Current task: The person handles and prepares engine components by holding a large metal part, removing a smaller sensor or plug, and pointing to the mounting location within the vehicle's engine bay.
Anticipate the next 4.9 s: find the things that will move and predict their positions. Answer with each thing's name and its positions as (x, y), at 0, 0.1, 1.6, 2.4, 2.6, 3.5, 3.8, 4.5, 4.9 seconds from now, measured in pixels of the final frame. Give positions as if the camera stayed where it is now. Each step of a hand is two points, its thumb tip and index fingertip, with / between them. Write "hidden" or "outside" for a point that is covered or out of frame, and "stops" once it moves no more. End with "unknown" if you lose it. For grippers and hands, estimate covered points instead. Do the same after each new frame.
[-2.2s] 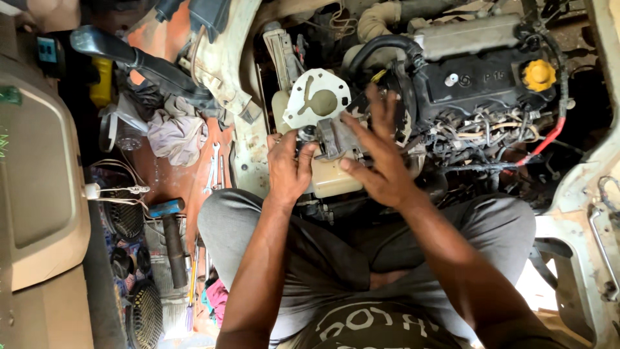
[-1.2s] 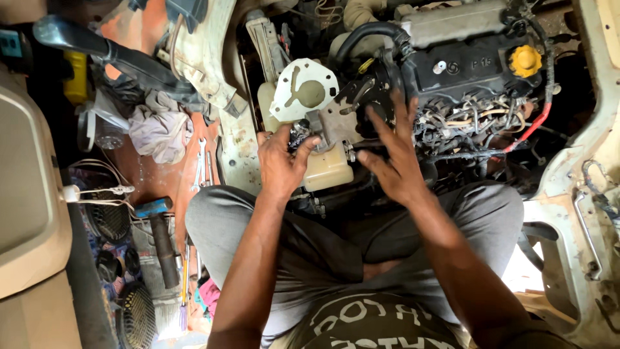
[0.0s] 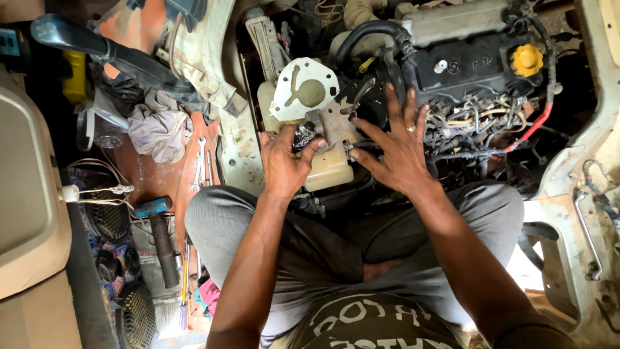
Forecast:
right hand: (352, 153)/(357, 123) (355, 155)/(359, 125) (342, 135)/(352, 100) (326, 141)/(330, 105) (337, 135)/(349, 98) (344, 151)/(354, 113) (338, 156)/(347, 119) (324, 148)/(328, 110) (344, 156)/(350, 117)

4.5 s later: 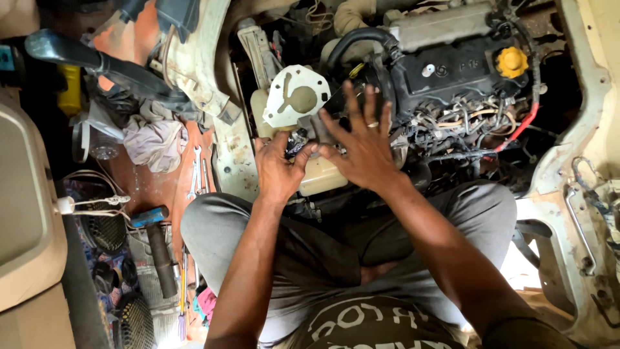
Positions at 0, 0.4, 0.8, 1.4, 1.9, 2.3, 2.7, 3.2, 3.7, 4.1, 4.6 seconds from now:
right hand: (319, 152)/(321, 115) (338, 159)/(343, 121) (325, 155)/(329, 116) (375, 113)/(376, 86) (370, 121)/(372, 93) (363, 136)/(365, 104) (359, 118)/(362, 87) (353, 113)/(358, 82) (406, 151)/(401, 109) (403, 149)/(387, 101) (424, 174)/(433, 129)

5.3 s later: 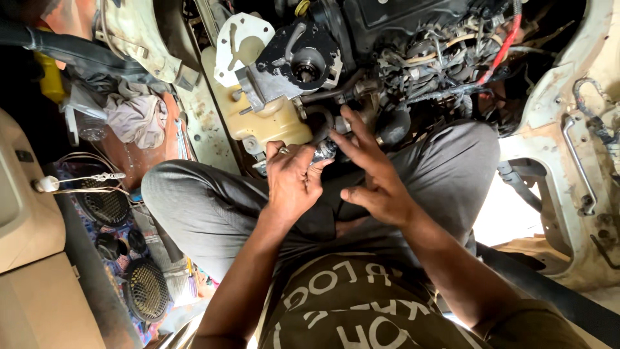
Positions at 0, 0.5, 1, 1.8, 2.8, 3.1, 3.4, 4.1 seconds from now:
small shiny black and silver part: (323, 150) (238, 114) (238, 119) stops
left hand: (328, 156)/(319, 156) (268, 112)/(238, 100) (263, 113)/(239, 108) (261, 114)/(242, 114) stops
right hand: (343, 195)/(333, 135) (365, 114)/(346, 61) (374, 98)/(346, 49) (373, 93)/(344, 46) (365, 110)/(338, 73) (360, 122)/(336, 75) (361, 128)/(335, 87) (356, 122)/(325, 80)

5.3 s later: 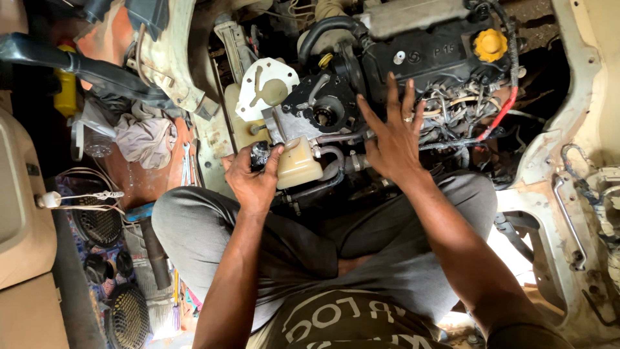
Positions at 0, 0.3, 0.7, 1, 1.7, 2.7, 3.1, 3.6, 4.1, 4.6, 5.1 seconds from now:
right hand: (369, 143)/(355, 100) (321, 125)/(329, 88) (313, 127)/(322, 86) (316, 129)/(322, 94) (315, 133)/(324, 93) (311, 172)/(323, 128) (300, 154)/(312, 109) (296, 157)/(304, 113) (291, 154)/(296, 113) (297, 130)/(302, 91) (324, 106)/(333, 73)

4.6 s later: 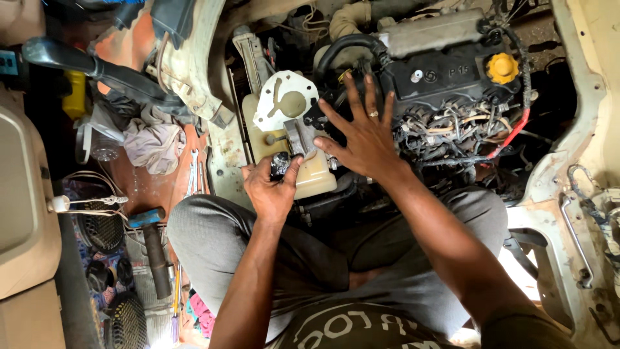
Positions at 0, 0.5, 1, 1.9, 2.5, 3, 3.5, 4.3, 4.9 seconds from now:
right hand: (317, 142)/(322, 103) (344, 119)/(352, 88) (353, 132)/(359, 103) (364, 178)/(375, 142) (328, 181)/(339, 140) (314, 169)/(321, 126) (316, 168)/(324, 126) (314, 169)/(320, 130) (362, 179)/(376, 136)

